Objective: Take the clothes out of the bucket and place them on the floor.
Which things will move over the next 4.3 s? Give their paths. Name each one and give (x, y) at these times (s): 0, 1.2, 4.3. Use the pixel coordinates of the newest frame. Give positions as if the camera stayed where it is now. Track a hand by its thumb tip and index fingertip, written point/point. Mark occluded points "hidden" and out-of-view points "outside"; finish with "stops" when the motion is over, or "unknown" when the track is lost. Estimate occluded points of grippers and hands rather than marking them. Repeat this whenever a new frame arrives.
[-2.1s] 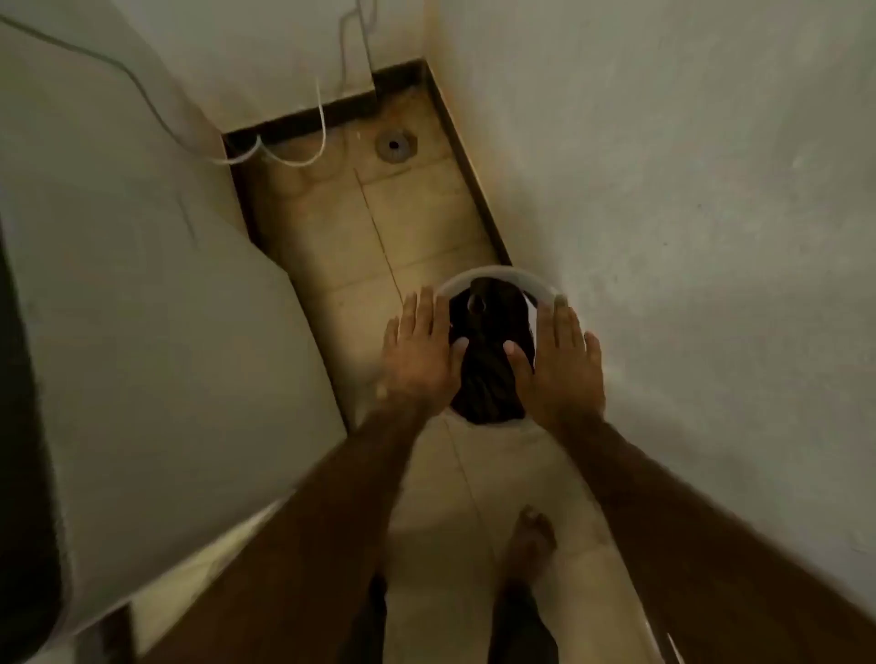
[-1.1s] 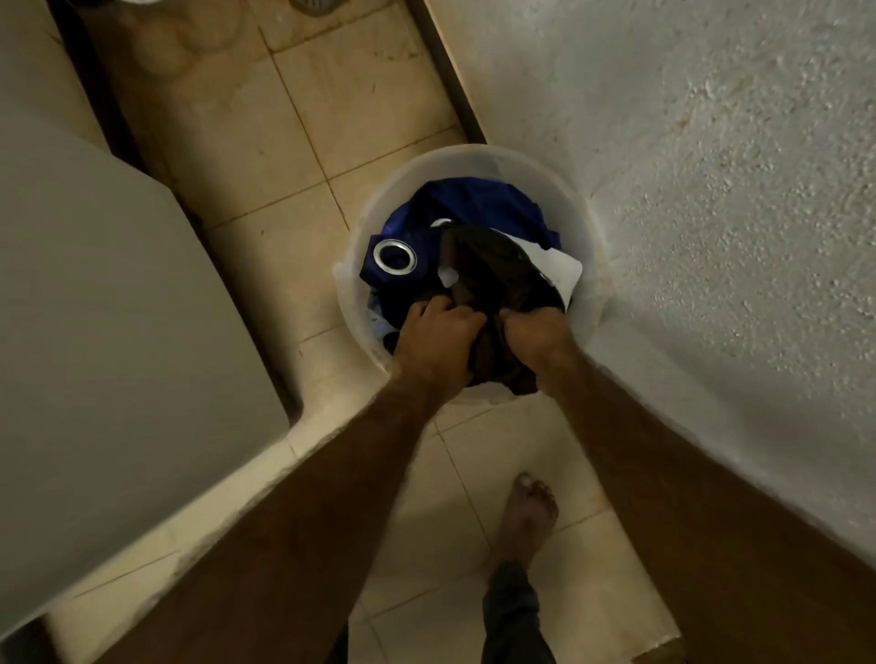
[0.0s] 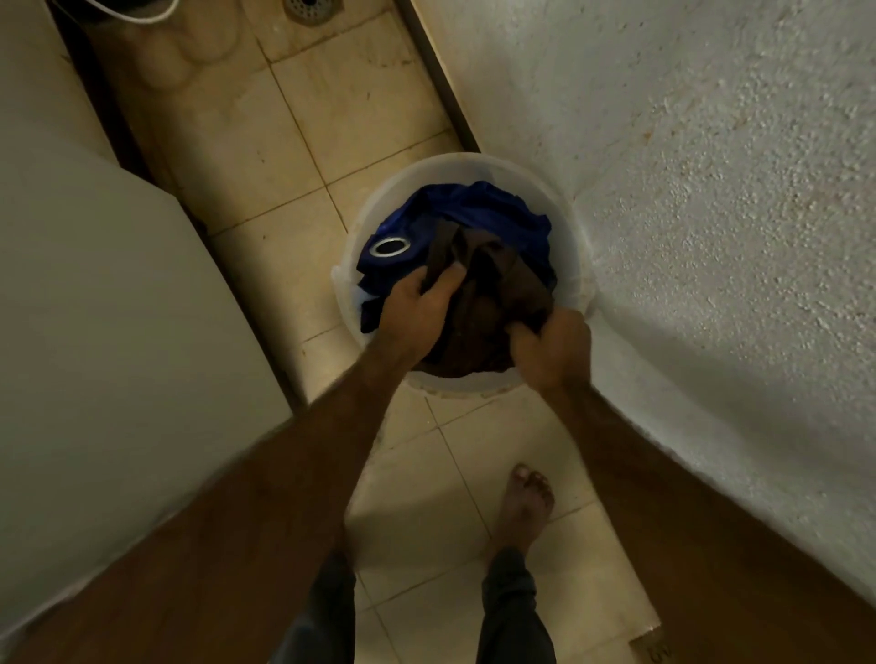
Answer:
dark brown curtain: (482, 298) (463, 335) (458, 455)
blue curtain with metal eyelets: (445, 219) (445, 219) (455, 306)
left hand: (457, 256)/(466, 263) (448, 367)/(453, 317) (453, 319)/(446, 309)
right hand: (513, 315)/(513, 324) (480, 309)/(478, 306) (520, 277)/(519, 286)

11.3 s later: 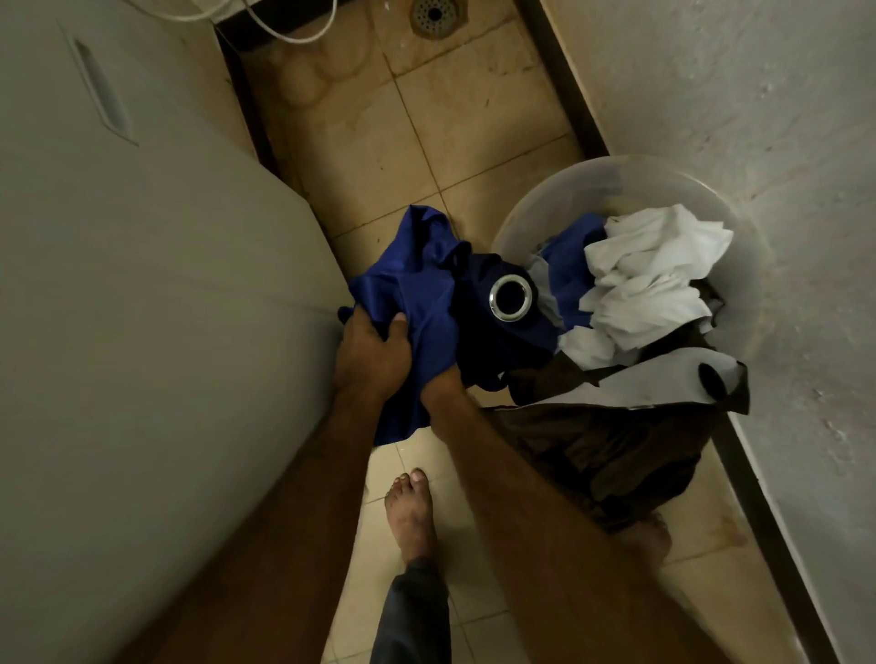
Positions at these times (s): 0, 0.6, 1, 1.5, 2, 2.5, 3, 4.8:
dark brown curtain: (623, 438) (623, 438) (623, 438) (623, 438) (623, 438) (623, 438) (623, 438) (605, 439)
blue curtain with metal eyelets: (431, 308) (429, 299) (416, 290) (422, 289) (447, 333) stops
white garment: (654, 271) (654, 271) (654, 271) (654, 271) (653, 260) (657, 267) (676, 343) outside
left hand: (407, 307)/(374, 302) (448, 326)/(441, 322) (430, 317)/(439, 343) (416, 319)/(409, 320) (589, 328)/(584, 323) (609, 317)/(600, 324) (657, 279)/(636, 297) (599, 483)/(538, 416)
right hand: (422, 356)/(421, 348) (485, 353)/(527, 302) (456, 330)/(465, 331) (425, 345)/(419, 335) (616, 321)/(648, 244) (700, 232)/(699, 256) (689, 240)/(671, 274) (640, 469)/(687, 453)

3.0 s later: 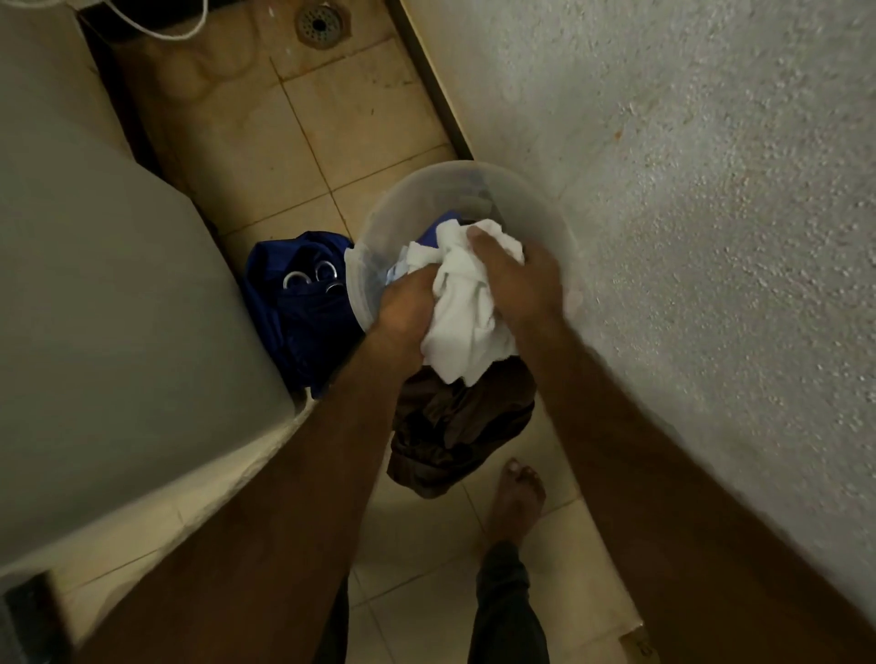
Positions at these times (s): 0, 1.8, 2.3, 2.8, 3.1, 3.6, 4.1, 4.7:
dark brown curtain: (458, 424) (459, 400) (466, 373) (460, 352) (485, 319) (469, 322) (513, 303) (465, 272)
white garment: (465, 301) (424, 534) stops
left hand: (460, 255)/(462, 275) (444, 432)/(394, 381) (485, 429)/(449, 346) (433, 345)/(440, 299) (453, 283)/(477, 254) (474, 285)/(446, 250) (502, 363)/(465, 273) (439, 253)/(428, 247)
right hand: (471, 222)/(476, 252) (473, 415)/(518, 403) (474, 365)/(506, 359) (499, 339)/(492, 324) (481, 313)/(544, 269) (503, 296)/(492, 298) (531, 274)/(509, 273) (449, 363)/(562, 299)

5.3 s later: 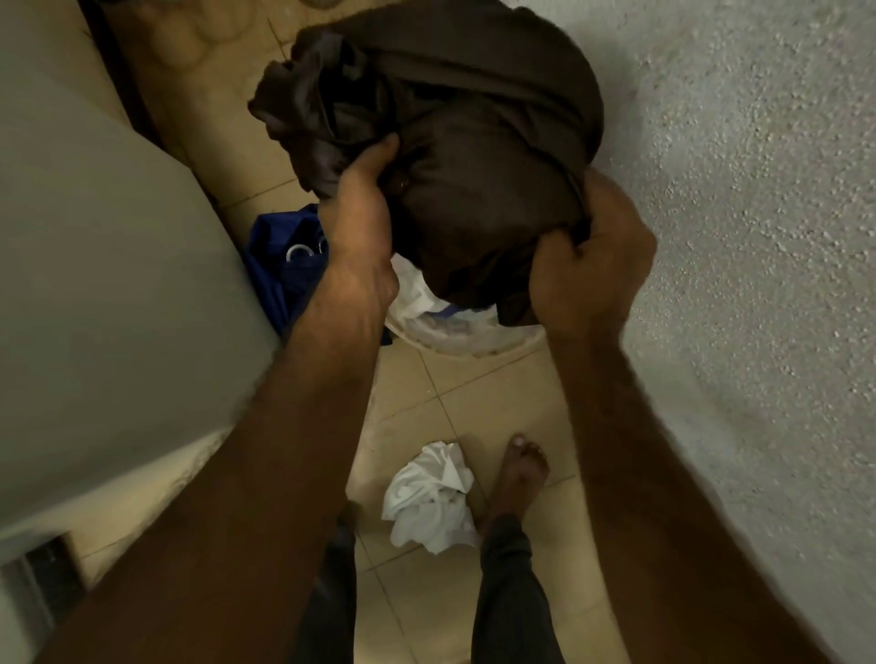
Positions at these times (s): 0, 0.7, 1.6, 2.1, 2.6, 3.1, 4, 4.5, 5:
dark brown curtain: (458, 157) (452, 217) (428, 233) (393, 263) (367, 285) (364, 264) (330, 280) (257, 241) (304, 275)
left hand: (407, 144)/(386, 150) (399, 223)/(389, 214) unknown
right hand: (560, 208)/(562, 162) (500, 248)/(510, 211) (402, 152)/(421, 129) unknown

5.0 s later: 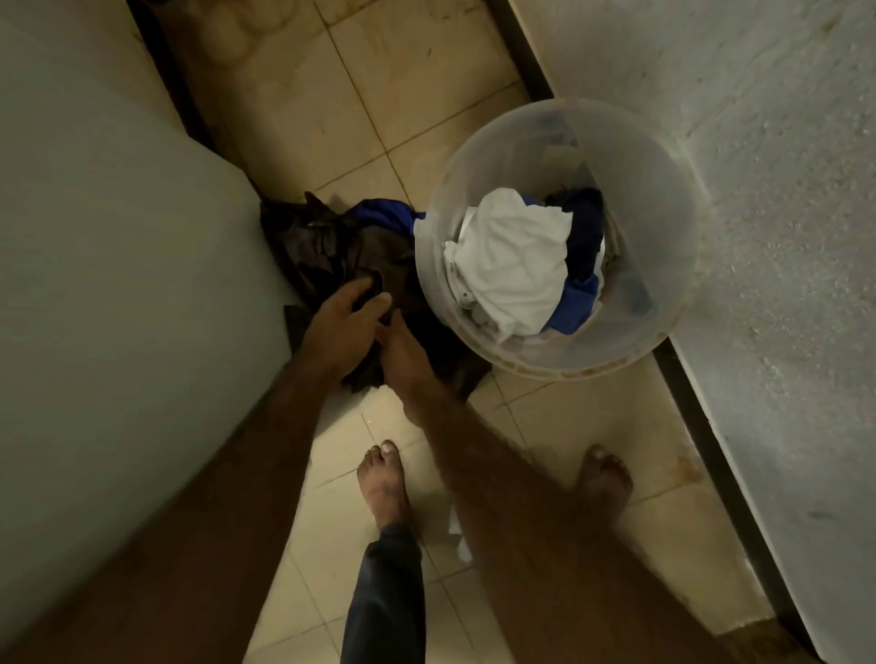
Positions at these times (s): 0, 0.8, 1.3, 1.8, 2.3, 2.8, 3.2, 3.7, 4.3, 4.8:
white garment: (509, 260) (496, 267) (546, 274) (538, 438) (515, 519) (511, 502) stops
light blue, blue and navy shirt: (579, 267) (579, 267) (579, 267) (579, 267) (579, 267) (579, 267) (518, 239) (551, 257) (561, 243) (562, 252)
left hand: (387, 295)/(375, 281) (414, 324)/(391, 305) (531, 334)/(489, 253) (573, 493)/(560, 420) (535, 513)/(514, 481) (548, 307)/(550, 305) (511, 287)/(524, 273) (577, 316)/(512, 252) (554, 240)/(528, 206) (561, 215)/(551, 230)
right hand: (368, 327)/(365, 324) (521, 281)/(532, 248) (600, 231)/(589, 233) (562, 383)/(556, 404) (552, 472)/(567, 466) (566, 295)/(568, 299) (522, 264)/(538, 224) (583, 233)/(600, 246) (649, 217)/(659, 208) (647, 228)/(657, 216)

